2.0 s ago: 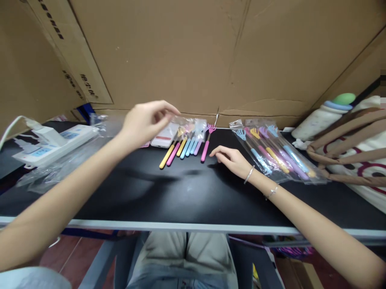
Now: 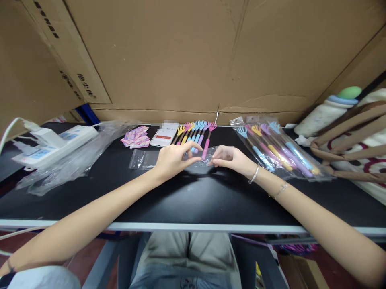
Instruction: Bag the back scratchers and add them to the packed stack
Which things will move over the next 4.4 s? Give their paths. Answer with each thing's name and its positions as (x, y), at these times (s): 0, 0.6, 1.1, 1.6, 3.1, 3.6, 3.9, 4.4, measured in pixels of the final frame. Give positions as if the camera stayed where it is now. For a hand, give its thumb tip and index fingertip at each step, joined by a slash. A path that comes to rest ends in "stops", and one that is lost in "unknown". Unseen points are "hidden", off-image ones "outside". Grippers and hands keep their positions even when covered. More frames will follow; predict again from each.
clear plastic sleeve bag: (176, 160) (177, 163) (178, 163) (179, 164) (187, 148) (177, 130) (172, 129) (182, 135)
left hand: (200, 158)/(198, 151) (200, 166)/(201, 156) (200, 167)/(198, 162) (202, 166)/(201, 164) (192, 143)/(185, 131) (191, 142)/(183, 136) (181, 131)/(178, 131) (201, 152)/(200, 149)
right hand: (211, 163)/(213, 160) (211, 163)/(213, 157) (211, 160)/(213, 160) (212, 159)/(212, 159) (215, 158)/(209, 151) (208, 170)/(208, 161) (214, 158)/(214, 151) (228, 139)/(231, 139)

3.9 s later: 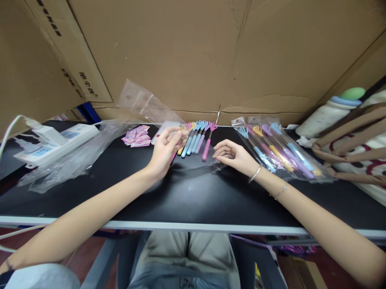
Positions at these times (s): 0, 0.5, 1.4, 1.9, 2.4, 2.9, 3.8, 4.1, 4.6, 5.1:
clear plastic sleeve bag: (173, 128) (183, 134) (171, 168) (172, 166) (176, 165) (178, 163) (182, 162) (179, 164) (177, 167) (177, 169)
left hand: (183, 131)/(179, 131) (202, 152)/(201, 148) (208, 170)/(207, 153) (208, 174)/(208, 159) (208, 175)/(212, 159) (203, 168)/(212, 159) (207, 171)/(215, 155) (211, 176)/(215, 157) (212, 175)/(211, 157) (209, 176)/(212, 159)
right hand: (214, 158)/(215, 150) (229, 139)/(232, 139) (215, 160)/(210, 164) (211, 163)/(209, 164) (209, 163)/(209, 161) (210, 159)/(211, 155) (208, 165)/(211, 162) (210, 162)/(211, 159) (206, 167)/(209, 160) (207, 164)/(209, 160)

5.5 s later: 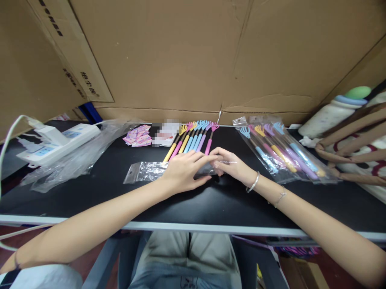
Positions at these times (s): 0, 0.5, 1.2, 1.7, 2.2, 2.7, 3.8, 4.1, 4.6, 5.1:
clear plastic sleeve bag: (179, 169) (180, 168) (180, 166) (184, 164) (186, 162) (187, 163) (182, 171) (182, 165) (183, 163) (184, 162)
pink back scratcher: (210, 139) (210, 139) (210, 139) (210, 139) (210, 139) (210, 139) (211, 140) (210, 140) (216, 141) (228, 143)
left hand: (210, 176)/(215, 158) (210, 173)/(215, 157) (208, 170)/(211, 157) (206, 172)/(210, 154) (201, 165)/(205, 153) (199, 163)/(204, 153) (203, 174)/(209, 158) (200, 168)/(209, 156) stops
right hand: (209, 163)/(211, 160) (209, 160)/(211, 159) (208, 160)/(212, 160) (213, 153)/(215, 156) (214, 152)/(217, 154) (216, 150)/(219, 152) (210, 164)/(202, 151) (210, 162)/(201, 150) (215, 155)/(210, 153) (231, 151)/(231, 143)

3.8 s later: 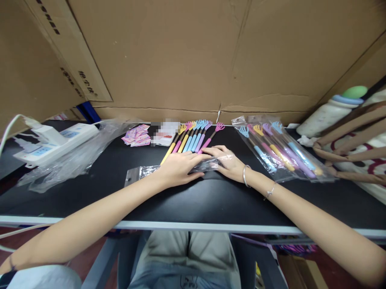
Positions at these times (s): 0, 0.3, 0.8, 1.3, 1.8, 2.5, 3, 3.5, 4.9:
clear plastic sleeve bag: (181, 170) (181, 165) (182, 162) (183, 162) (180, 155) (169, 148) (170, 150) (167, 152) (155, 151)
pink back scratcher: (210, 139) (209, 139) (214, 140) (227, 143) (239, 131) (241, 149) (237, 147) stops
left hand: (202, 173)/(207, 157) (199, 167)/(208, 155) (198, 166)/(208, 155) (200, 166)/(208, 153) (197, 159)/(201, 144) (187, 150)/(188, 140) (187, 154)/(189, 142) (188, 155)/(188, 144) (185, 152)/(179, 140)
right hand: (209, 163)/(200, 150) (209, 161)/(200, 150) (213, 154)/(209, 152) (230, 150)/(230, 142) (245, 133)/(247, 133) (259, 153)/(250, 150) (254, 153)/(247, 148) (251, 156)/(244, 150) (253, 153)/(246, 146)

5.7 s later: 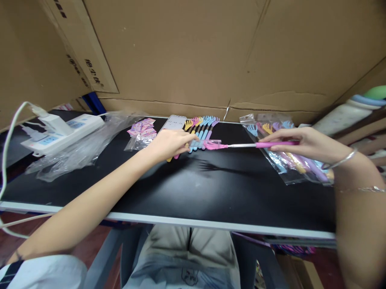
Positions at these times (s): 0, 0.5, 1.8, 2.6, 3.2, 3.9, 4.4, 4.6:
clear plastic sleeve bag: (172, 144) (172, 143) (173, 149) (177, 152) (183, 150) (186, 154) (188, 156) (189, 156)
pink back scratcher: (250, 145) (250, 144) (229, 148) (202, 155) (207, 150) (206, 153) (195, 156) (194, 156)
left hand: (190, 146)/(194, 142) (188, 146)/(195, 139) (197, 154)/(198, 141) (205, 162)/(210, 145) (191, 153)/(199, 143) (194, 155)/(200, 152) stops
right hand: (268, 150)/(259, 145) (269, 149)/(258, 145) (244, 151)/(239, 147) (224, 159)/(221, 151) (230, 154)/(228, 151) (230, 158)/(228, 151) (225, 161)/(224, 158) (235, 159)/(227, 154)

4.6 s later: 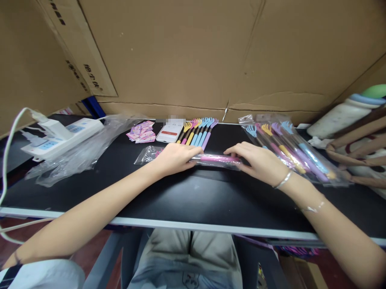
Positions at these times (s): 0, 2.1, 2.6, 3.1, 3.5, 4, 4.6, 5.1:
left hand: (193, 160)/(199, 156) (194, 164)/(198, 161) (195, 164)/(199, 161) (196, 166)/(200, 162) (194, 163)/(199, 159) (195, 161)/(200, 156) (199, 161)/(199, 157) (202, 165)/(203, 154)

